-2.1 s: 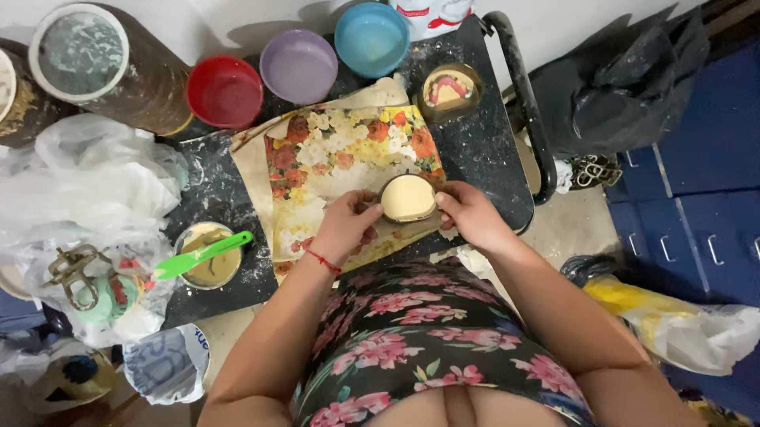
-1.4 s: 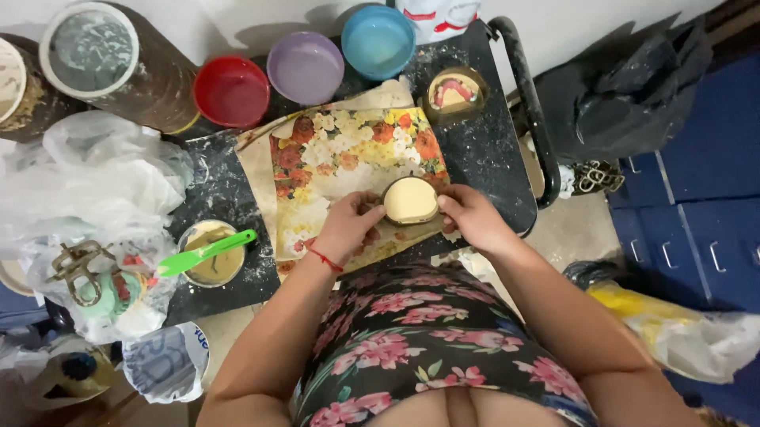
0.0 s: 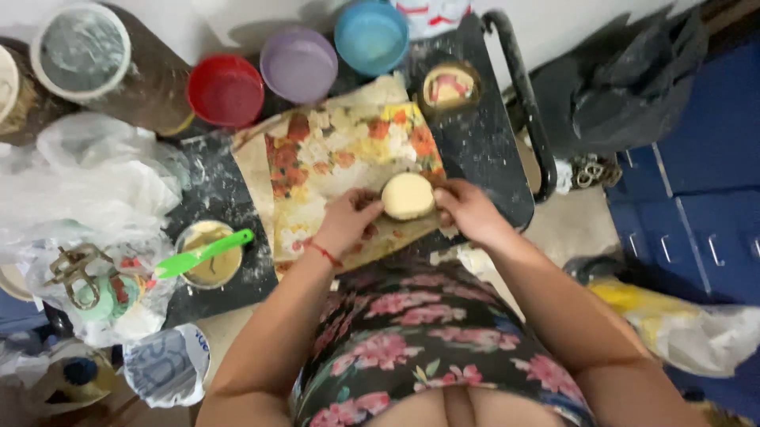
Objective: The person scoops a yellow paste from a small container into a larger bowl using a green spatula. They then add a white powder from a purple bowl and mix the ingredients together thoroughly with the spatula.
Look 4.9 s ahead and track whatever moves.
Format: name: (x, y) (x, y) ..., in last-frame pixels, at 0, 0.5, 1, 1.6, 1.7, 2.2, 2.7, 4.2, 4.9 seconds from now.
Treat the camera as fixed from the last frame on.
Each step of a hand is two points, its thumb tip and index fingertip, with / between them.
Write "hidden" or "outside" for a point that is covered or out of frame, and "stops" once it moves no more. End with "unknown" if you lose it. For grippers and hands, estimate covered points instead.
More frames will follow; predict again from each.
metal flask filled with yellow plaster: (408, 197) (406, 194) (406, 196) (405, 193) (406, 193) (380, 211) (380, 211) (559, 277) outside
left hand: (382, 201)/(374, 198) (380, 200)/(371, 196) (381, 200)/(372, 198) (380, 199)/(368, 190) (371, 210)/(359, 200) (331, 269)/(316, 251) (238, 262)/(181, 219) unknown
right hand: (437, 190)/(436, 189) (435, 188)/(434, 185) (437, 190)/(437, 188) (432, 188)/(434, 188) (428, 184)/(437, 194) (336, 184)/(361, 206) (270, 267)/(253, 259) (536, 299)/(554, 234) outside

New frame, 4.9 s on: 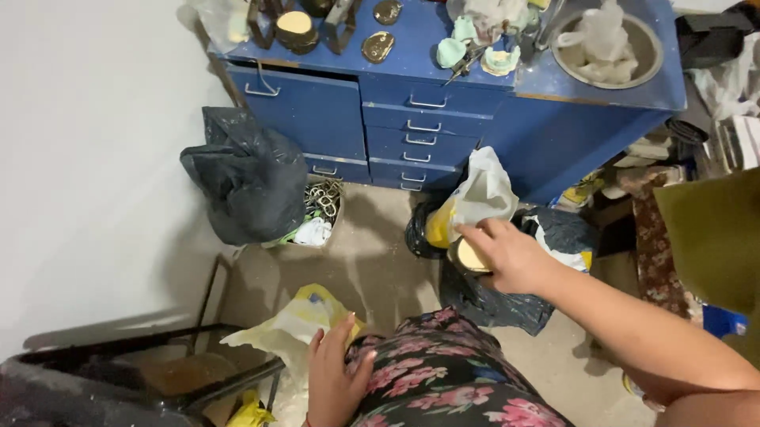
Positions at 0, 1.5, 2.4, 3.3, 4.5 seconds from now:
metal flask filled with yellow plaster: (473, 255) outside hidden hidden hidden
metal flask with pink denture model: outside outside outside (12, 415) outside
left hand: (370, 352)/(354, 320) (310, 129)/(289, 119) (295, 320)/(281, 320) outside outside
right hand: (482, 284)/(457, 227) (387, 27)/outside (304, 170)/(300, 163) (58, 407)/outside outside

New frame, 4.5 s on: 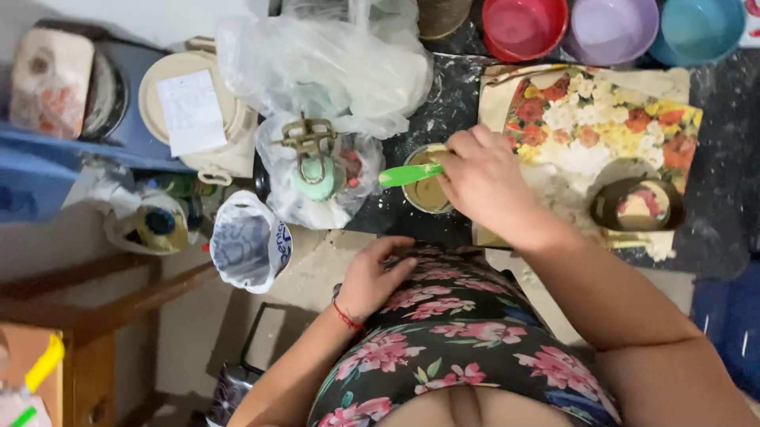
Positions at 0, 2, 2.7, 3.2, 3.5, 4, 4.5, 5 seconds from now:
green-handled spatula: (422, 173) (624, 231) (508, 322) (507, 326) (510, 320) (539, 284) (533, 221) (502, 337)
right hand: (440, 177)/(449, 169) (563, 261)/(568, 242) (475, 244)/(466, 233) (438, 240)/(431, 235) (467, 227)/(457, 219) (531, 209)/(516, 202) (546, 224)/(532, 216) (443, 257)/(444, 252)

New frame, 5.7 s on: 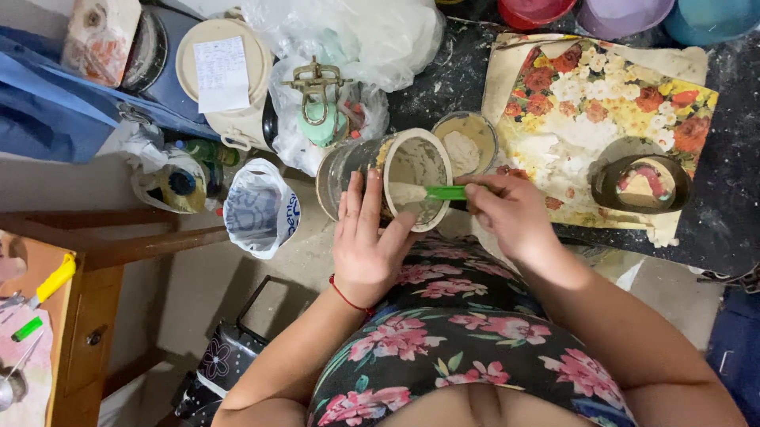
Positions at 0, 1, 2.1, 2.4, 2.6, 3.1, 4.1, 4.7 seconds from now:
green-handled spatula: (439, 192) (417, 190) (438, 188) (508, 146) (510, 148) (495, 161) (414, 207) (498, 158)
left hand: (418, 218)/(411, 215) (418, 225)/(407, 218) (422, 216)/(414, 212) (419, 218)/(398, 205) (414, 216)/(394, 204) (416, 221)/(400, 211) (419, 225)/(414, 224) (418, 221)/(399, 206)
right hand: (471, 187)/(460, 188) (457, 196)/(446, 194) (478, 183)/(465, 177) (555, 147)/(542, 137) (529, 165)/(529, 148) (521, 174)/(513, 167) (441, 199)/(431, 195) (542, 157)/(527, 149)

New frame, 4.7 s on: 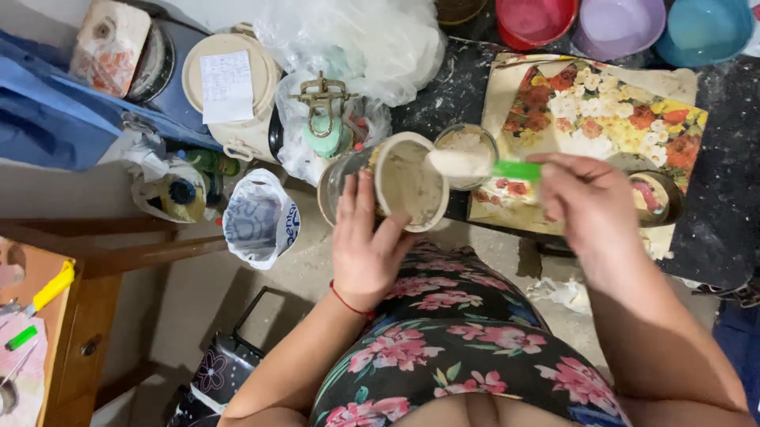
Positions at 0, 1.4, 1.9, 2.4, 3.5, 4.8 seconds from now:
green-handled spatula: (501, 170) (506, 165) (485, 172) (478, 187) stops
tall white-rimmed canister of beige powder: (389, 184) (379, 198) outside outside outside outside
purple bowl: (620, 25) (620, 25) (620, 25) (620, 25) (611, 41) (512, 148)
small clear mixing cup with yellow paste: (465, 155) (465, 155) (465, 155) (465, 155) (446, 157) (449, 155)
left hand: (421, 230)/(403, 215) (394, 241)/(379, 233) (217, 16)/(170, 6) outside (419, 154)/(419, 135) (404, 200)/(415, 163)
right hand: (542, 170)/(528, 161) (535, 133)/(523, 151) (476, 161)/(473, 169) (509, 176)/(510, 161) (581, 94)/(614, 90) (505, 192)/(523, 188)

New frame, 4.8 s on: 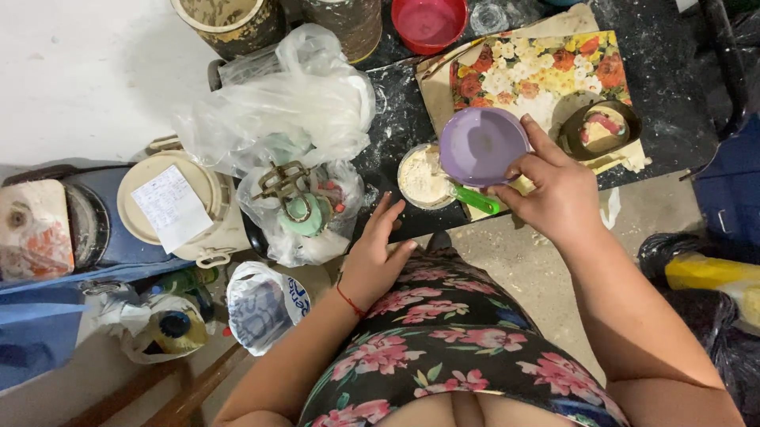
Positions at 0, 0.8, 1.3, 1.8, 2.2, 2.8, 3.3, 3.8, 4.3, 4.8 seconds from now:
green-handled spatula: (471, 197) (471, 197) (471, 197) (471, 197) (483, 174) (456, 198) (471, 182) (469, 172) (466, 164) (459, 159)
purple bowl: (483, 146) (487, 141) outside (499, 20) stops
left hand: (414, 241)/(403, 201) (413, 232)/(402, 194) (389, 239)/(377, 209) (408, 227)/(385, 188) (444, 216)/(412, 142) (442, 208)/(413, 146) (442, 205)/(414, 146) (442, 206)/(415, 149) (440, 204)/(416, 149) (438, 200)/(417, 151)
right hand: (497, 186)/(512, 177) (498, 180)/(516, 167) (504, 38)/(524, 35) (490, 128)/(503, 100) (466, 187)/(463, 171) (443, 204)/(427, 193) (453, 192)/(447, 183) (454, 176)/(440, 169) (449, 169)/(436, 165) (441, 170)/(436, 167)

